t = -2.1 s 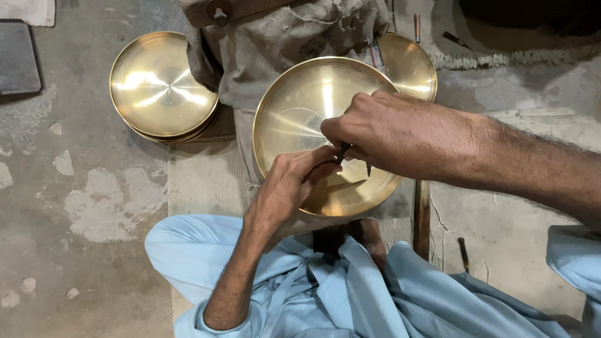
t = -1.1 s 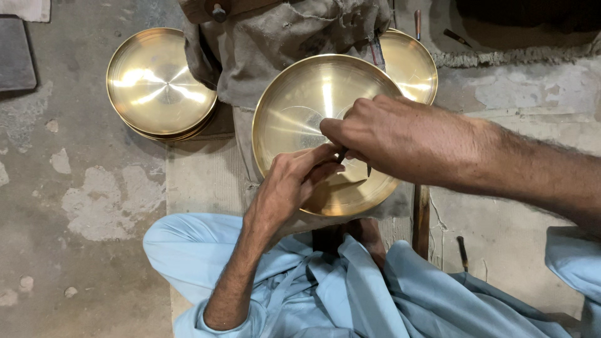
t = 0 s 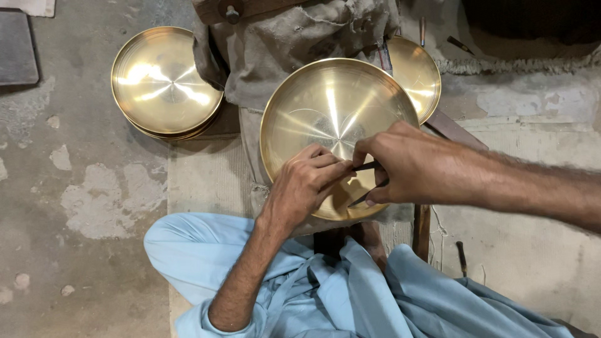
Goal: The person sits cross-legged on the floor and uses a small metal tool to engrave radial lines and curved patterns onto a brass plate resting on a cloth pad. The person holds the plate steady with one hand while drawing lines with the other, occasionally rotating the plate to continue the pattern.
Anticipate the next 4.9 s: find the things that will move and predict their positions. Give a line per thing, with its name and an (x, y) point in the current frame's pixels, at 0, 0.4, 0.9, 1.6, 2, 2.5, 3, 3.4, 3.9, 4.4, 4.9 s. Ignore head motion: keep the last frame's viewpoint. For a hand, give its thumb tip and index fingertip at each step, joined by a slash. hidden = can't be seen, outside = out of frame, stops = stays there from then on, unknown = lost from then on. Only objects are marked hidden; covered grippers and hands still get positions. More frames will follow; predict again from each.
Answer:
large engraved brass plate: (339, 139) (337, 138) (339, 137) (338, 138) (339, 137) (343, 135) (347, 133) (347, 133) (349, 131) (349, 135) (344, 136)
dark metal divider compass: (374, 180) (369, 172) hidden hidden hidden (383, 74) (367, 77) (365, 77) (366, 75) (367, 87) (344, 96)
left hand: (345, 182)/(351, 165) (341, 178)/(348, 162) (330, 183)/(338, 171) (326, 181)/(325, 171) (322, 173)/(323, 160) (327, 102)/(332, 86) (339, 95)/(347, 78) (337, 93)/(345, 77) (342, 93)/(346, 77) (340, 98)/(347, 80) (313, 95)/(321, 84)
right hand: (372, 198)/(365, 164) (381, 162)/(352, 154) (358, 147)/(346, 134) (325, 153)/(332, 148) (361, 160)/(343, 153) (381, 73)/(375, 72) (359, 62)/(358, 68) (356, 60)/(357, 66) (357, 63)/(362, 66) (360, 76)/(360, 75) (341, 114)/(332, 96)

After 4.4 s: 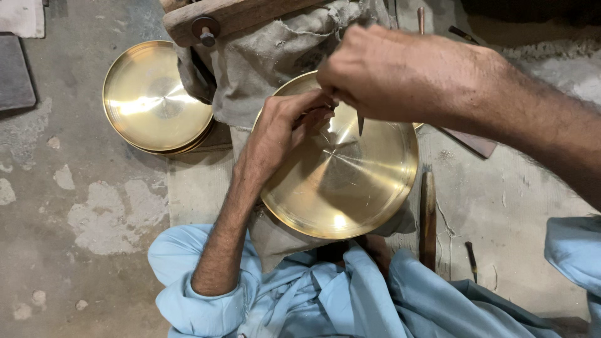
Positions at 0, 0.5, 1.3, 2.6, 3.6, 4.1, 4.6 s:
dark metal divider compass: (353, 106) (326, 121) (325, 144) (329, 95) (348, 132) (360, 126) (357, 106)
left hand: (326, 117)/(333, 97) (299, 115)/(306, 103) (261, 132)/(261, 118) (257, 133)/(260, 122) (320, 135)/(324, 115) (330, 127)/(337, 111) (329, 119)/(333, 101)
right hand: (342, 97)/(343, 94) (323, 140)/(314, 120) (322, 147)/(316, 132) (313, 84)/(326, 72) (342, 153)/(335, 138) (354, 147)/(343, 130) (337, 102)/(331, 94)

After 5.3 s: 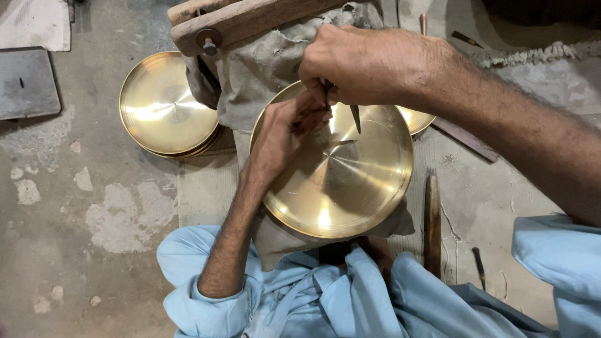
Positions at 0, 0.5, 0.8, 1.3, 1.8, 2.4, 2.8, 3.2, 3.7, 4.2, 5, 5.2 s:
dark metal divider compass: (344, 100) (344, 100) (344, 100) (342, 104) (344, 98) (343, 99) (345, 118) (318, 123) (310, 144) (305, 101) (331, 107) (317, 119)
left hand: (320, 119)/(327, 99) (321, 118)/(330, 96) (321, 119)/(331, 95) (307, 107)/(315, 91) (313, 114)/(331, 91) (320, 114)/(330, 96) (321, 122)/(325, 109) (310, 128)/(316, 121) (284, 91)/(289, 74) (262, 83)/(262, 66) (266, 84)/(269, 66) (268, 88)/(273, 69)
right hand: (326, 100)/(323, 87) (327, 101)/(325, 85) (328, 101)/(326, 84) (322, 90)/(320, 95) (329, 96)/(327, 86) (326, 94)/(326, 86) (349, 120)/(320, 104) (315, 136)/(312, 127) (310, 142)/(311, 127) (287, 97)/(299, 89) (329, 63)/(353, 83) (309, 115)/(330, 114)

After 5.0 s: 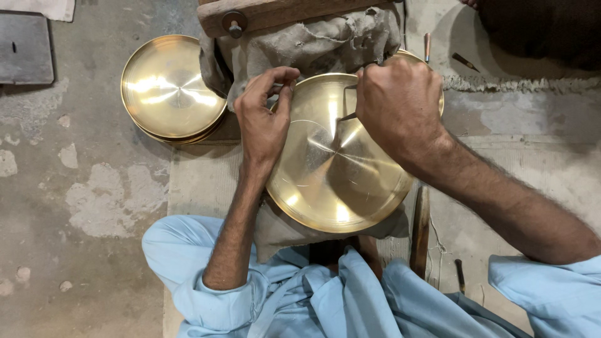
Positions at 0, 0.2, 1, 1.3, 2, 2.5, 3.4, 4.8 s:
dark metal divider compass: (353, 105) (339, 114) (359, 132) (365, 111) hidden hidden (364, 85) (355, 128)
left hand: (296, 75)/(302, 57) (297, 78)/(306, 60) (349, 122)/(357, 108) (334, 119)/(356, 97) (341, 117)/(339, 105) (345, 115)/(352, 98) (342, 105)/(357, 92) (345, 124)/(348, 112)
right hand: (357, 61)/(377, 84) (332, 109)/(351, 111) (365, 140)/(361, 124) (369, 110)/(346, 87) (306, 96)/(323, 76) (340, 100)/(335, 64) (370, 85)/(349, 29) (360, 149)/(355, 113)

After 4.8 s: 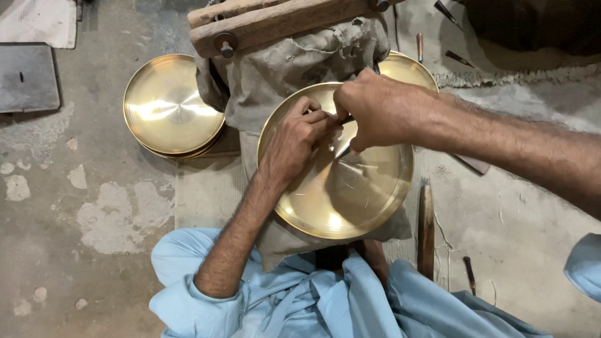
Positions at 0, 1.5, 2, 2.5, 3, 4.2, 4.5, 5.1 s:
dark metal divider compass: (349, 133) hidden hidden (322, 150) (303, 136) (319, 124) (334, 114) (327, 131)
left hand: (340, 131)/(342, 118) (321, 132)/(318, 128) (324, 129)/(323, 120) (260, 127)/(252, 109) (258, 134)/(257, 123) (260, 137)/(260, 123) stops
right hand: (356, 153)/(349, 119) (326, 130)/(319, 129) (327, 133)/(326, 139) (327, 131)/(333, 138) (305, 141)/(311, 133) (321, 105)/(313, 105) (337, 123)/(341, 104) (318, 114)/(341, 98)

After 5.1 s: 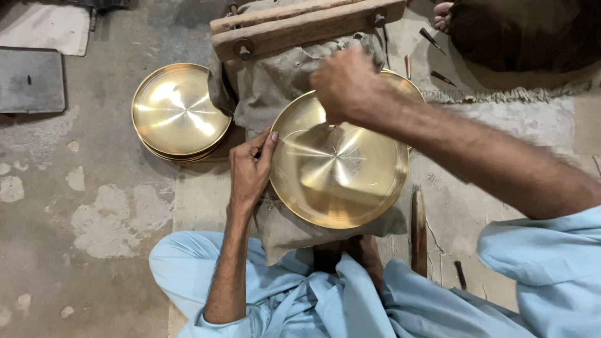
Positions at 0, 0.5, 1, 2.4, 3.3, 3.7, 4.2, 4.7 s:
large engraved brass plate: (339, 158) (339, 156) (339, 156) (330, 146) stops
dark metal divider compass: (335, 122) (316, 134) (328, 127) (500, 175) (520, 222) (524, 231) (547, 309) (547, 309)
small grey metal pivot piece: hidden hidden hidden (129, 311) hidden hidden (451, 241) (424, 187)
left hand: (278, 126)/(277, 112) (277, 124)/(274, 111) (281, 121)/(280, 113) (143, 304)/(130, 287) (228, 257)/(215, 246) (176, 263)/(170, 247) (438, 277)/(454, 221) (416, 195)/(418, 162)
right hand: (327, 107)/(348, 92) (308, 110)/(311, 112) (324, 89)/(331, 96) (443, 156)/(470, 114) (466, 227)/(466, 211) (508, 224)/(506, 206) (506, 208)/(493, 180) (380, 221)/(370, 208)

